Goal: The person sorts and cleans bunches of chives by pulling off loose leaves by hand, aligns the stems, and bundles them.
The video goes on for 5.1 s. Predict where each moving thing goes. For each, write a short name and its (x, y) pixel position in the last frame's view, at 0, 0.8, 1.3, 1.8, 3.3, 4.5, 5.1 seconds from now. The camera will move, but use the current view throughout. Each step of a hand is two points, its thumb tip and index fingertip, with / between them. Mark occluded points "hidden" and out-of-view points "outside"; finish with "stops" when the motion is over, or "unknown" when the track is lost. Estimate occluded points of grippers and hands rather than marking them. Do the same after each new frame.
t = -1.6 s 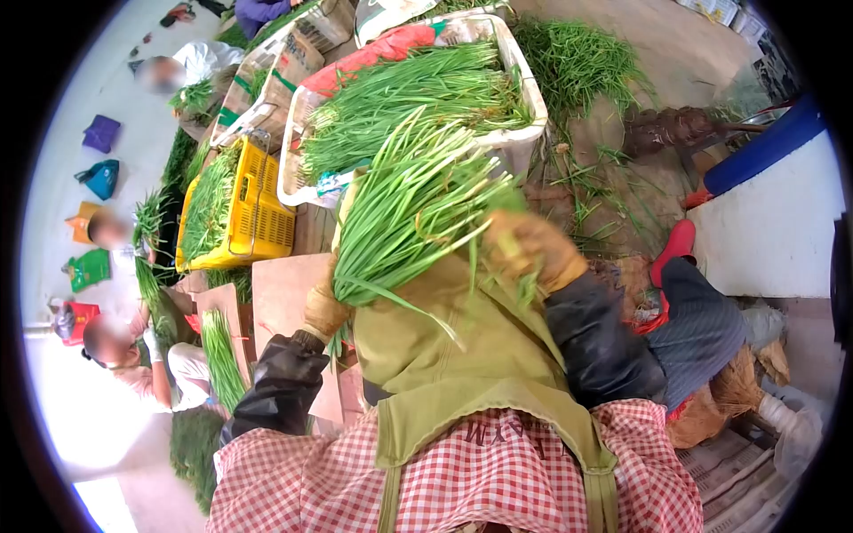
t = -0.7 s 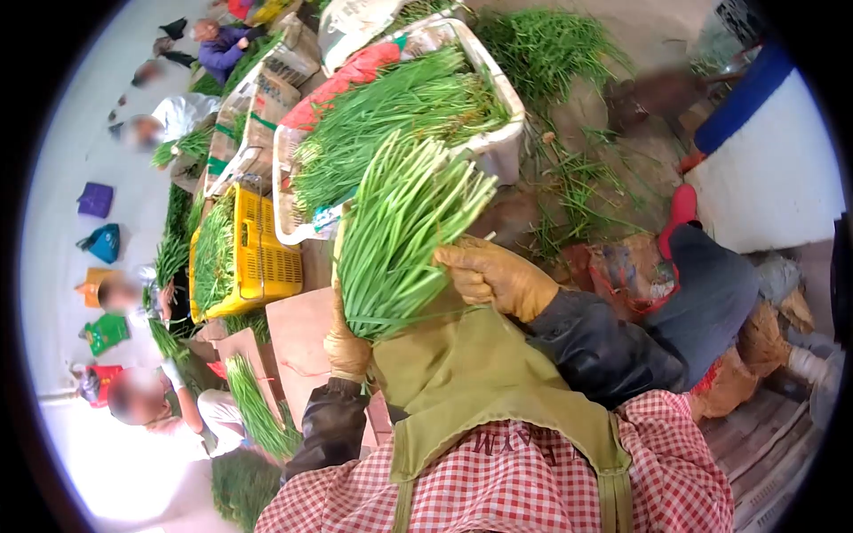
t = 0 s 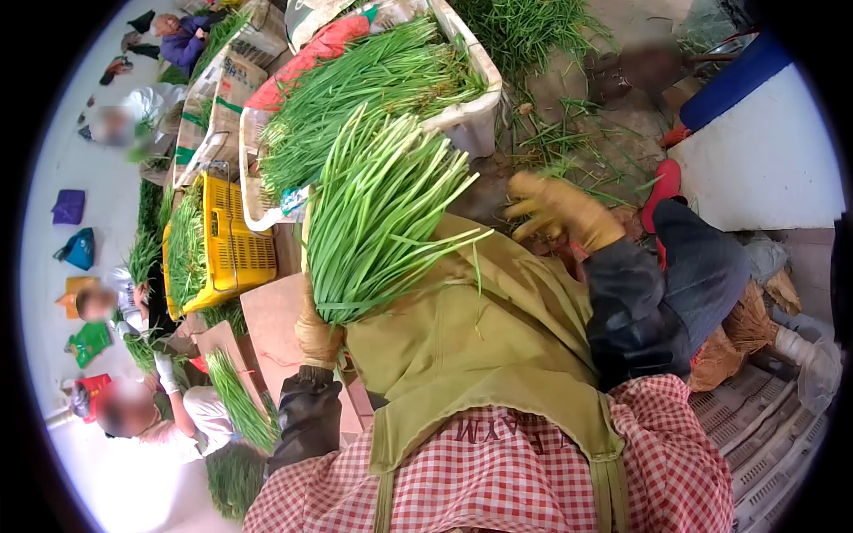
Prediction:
bunch of green chives: (375, 220) (391, 173) (418, 226) (387, 235) (365, 268) (360, 256) (370, 261)
left hand: (344, 305)/(306, 270) (305, 208)/(315, 149) (333, 310)/(324, 328) (337, 342)/(347, 343) (343, 346)/(350, 348) (334, 347)/(344, 341) (340, 347)/(339, 338)
right hand: (525, 184)/(518, 197) (549, 163)/(552, 171) (543, 129)/(530, 134) (544, 158)/(535, 165) (434, 197)/(433, 204) (402, 195)/(408, 181) (393, 182)/(402, 167)

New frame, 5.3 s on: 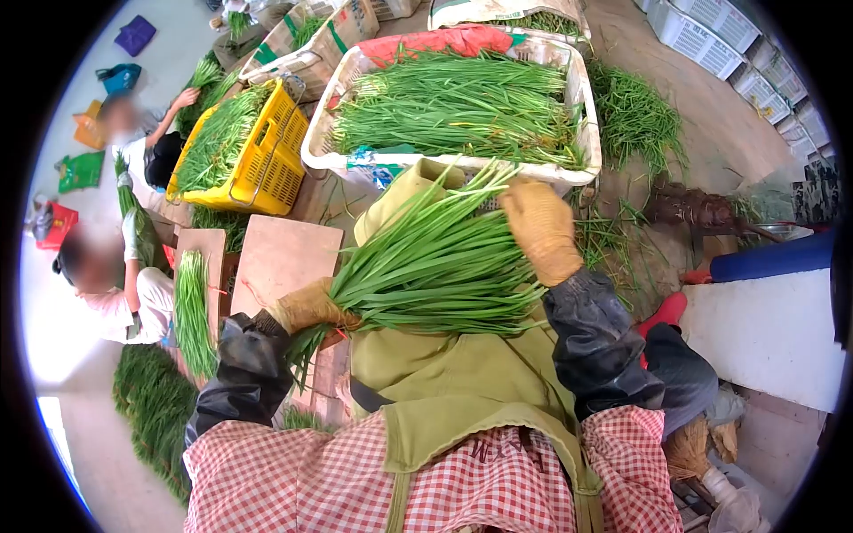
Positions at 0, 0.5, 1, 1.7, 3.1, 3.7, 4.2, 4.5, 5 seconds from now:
bunch of green chives: (433, 266) (449, 273) (446, 276) (423, 226) (415, 223) (410, 222) (421, 227) (407, 227) (417, 234)
left hand: (359, 328)/(363, 317) (363, 326)/(374, 306) (362, 329)/(368, 311) (365, 311)/(368, 327) (352, 300)/(372, 309) (349, 300)/(361, 318) stops
right hand: (500, 200)/(506, 204) (498, 127)/(484, 117) (463, 119)/(469, 118) (595, 233)/(588, 227) (612, 249)/(614, 247) (616, 232)/(616, 235) (494, 204)/(489, 211) (605, 229)/(599, 222) (567, 249)/(560, 259)

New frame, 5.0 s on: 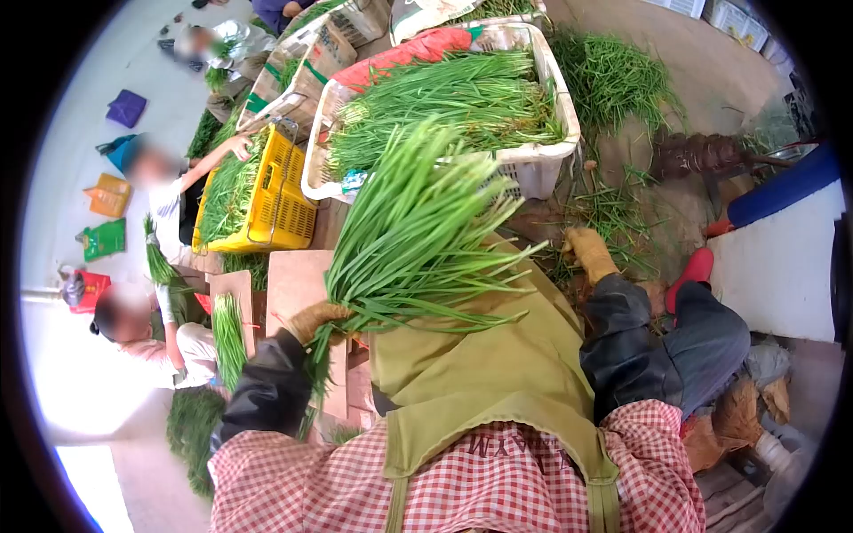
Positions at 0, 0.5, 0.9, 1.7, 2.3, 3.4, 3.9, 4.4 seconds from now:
bunch of green chives: (407, 240) (431, 256) (433, 251) (425, 258) (521, 179) (429, 267) (417, 274) (427, 269)
left hand: (348, 308)/(358, 317) (367, 325)/(367, 310) (383, 327)/(385, 321) (341, 276)/(348, 259) (368, 164)/(401, 111) (365, 349)/(355, 295) (353, 342)/(355, 299) (355, 345)/(352, 299)
right hand: (565, 225)/(563, 237) (575, 237)/(574, 234) (528, 286)/(527, 287) (546, 219)/(537, 226) (544, 197)/(505, 195) (620, 235)/(623, 236) (460, 246)/(478, 237) (614, 212)/(619, 217)

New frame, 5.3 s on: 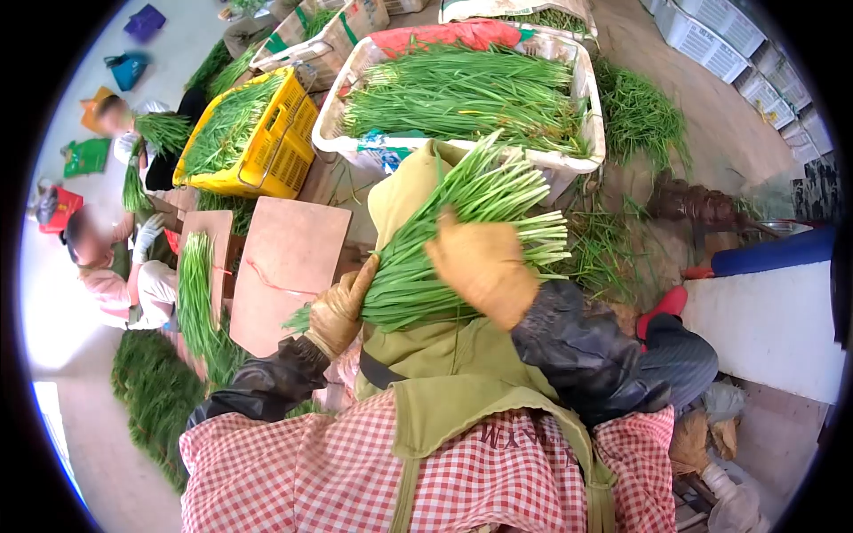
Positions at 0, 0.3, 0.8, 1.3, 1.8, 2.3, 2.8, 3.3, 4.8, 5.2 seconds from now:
bunch of green chives: (440, 247) (435, 258) (444, 236) (452, 240) (455, 237) (453, 240) (452, 241) (461, 244) (450, 245) (464, 248)
left hand: (359, 301)/(372, 256) (359, 300)/(374, 258) (353, 306)/(361, 273) (377, 310)/(375, 257) (384, 307)/(381, 255) (383, 303)/(384, 256) (385, 302)/(380, 258) (382, 293)/(386, 264) (368, 312)/(372, 259) (378, 320)/(387, 257)
right hand: (433, 246)/(446, 232) (421, 204)/(435, 203) (308, 336)/(312, 331) (642, 177)/(646, 172) (632, 264)/(637, 267) (545, 230)/(550, 212) (548, 226)/(554, 193) (543, 228)/(545, 216) (613, 190)/(606, 190) (564, 298)/(569, 297)

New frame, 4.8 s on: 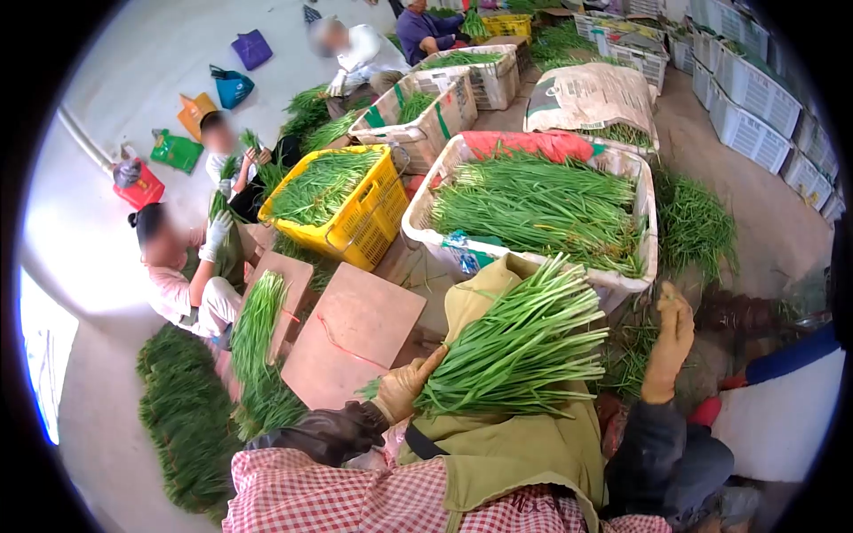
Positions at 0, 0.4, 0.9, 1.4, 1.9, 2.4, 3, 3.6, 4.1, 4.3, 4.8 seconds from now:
bunch of green chives: (509, 346) (521, 350) (608, 344) (546, 404) (558, 376) (549, 362) (539, 367) (544, 371) (546, 363) (541, 365) (537, 372)
left hand: (425, 390)/(441, 346) (433, 398)/(455, 347) (465, 369)/(520, 329) (425, 439)/(466, 396) (571, 313)/(587, 319) (552, 329)/(563, 339) (536, 319)/(545, 327) (545, 325)/(554, 331) (544, 322)/(553, 331) (547, 325)/(557, 331) (550, 321)/(562, 326)
right hand: (653, 310)/(647, 310) (602, 406)/(607, 406) (595, 334)/(573, 332) (633, 309)/(603, 295) (645, 285)/(595, 269) (668, 299)/(656, 302) (593, 312)/(589, 322) (578, 304)/(582, 311) (637, 289)/(637, 295) (573, 320)/(591, 313) (574, 331)/(579, 330)

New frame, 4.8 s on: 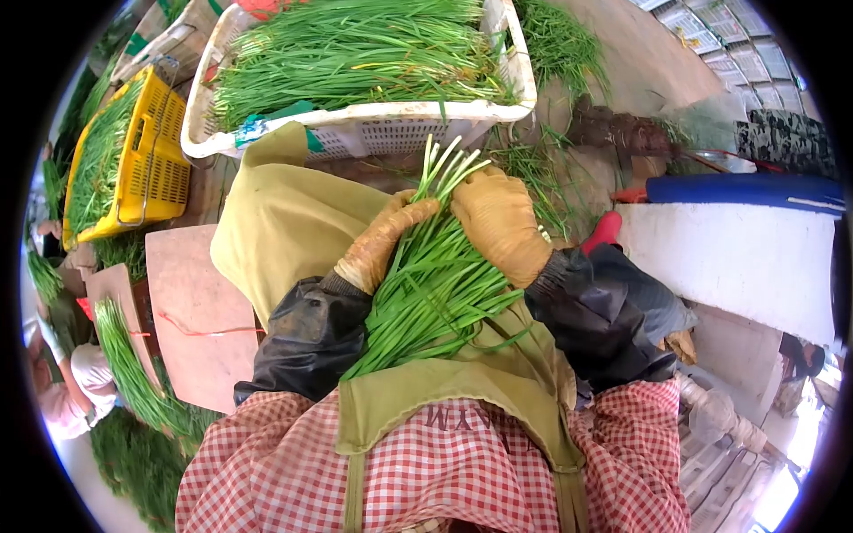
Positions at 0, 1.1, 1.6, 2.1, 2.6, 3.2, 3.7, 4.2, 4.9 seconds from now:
bunch of green chives: (433, 269) (480, 309) (460, 284) (465, 298) (437, 276) (423, 274) (420, 276) (432, 278) (443, 305)
left hand: (430, 201)/(443, 197) (472, 196)/(474, 194) (484, 200)/(502, 218) (508, 249)/(518, 221) (456, 216)/(466, 220) (440, 207)/(448, 210) (436, 208)/(447, 209) (452, 218)/(458, 228) (479, 241)/(485, 251)
right hand: (462, 198)/(465, 193) (588, 209)/(549, 218) (598, 229)/(587, 220) (531, 219)/(538, 206) (450, 259)/(461, 260) (439, 248)/(462, 219) (453, 232)/(466, 230) (593, 201)/(599, 199) (504, 258)/(502, 248)

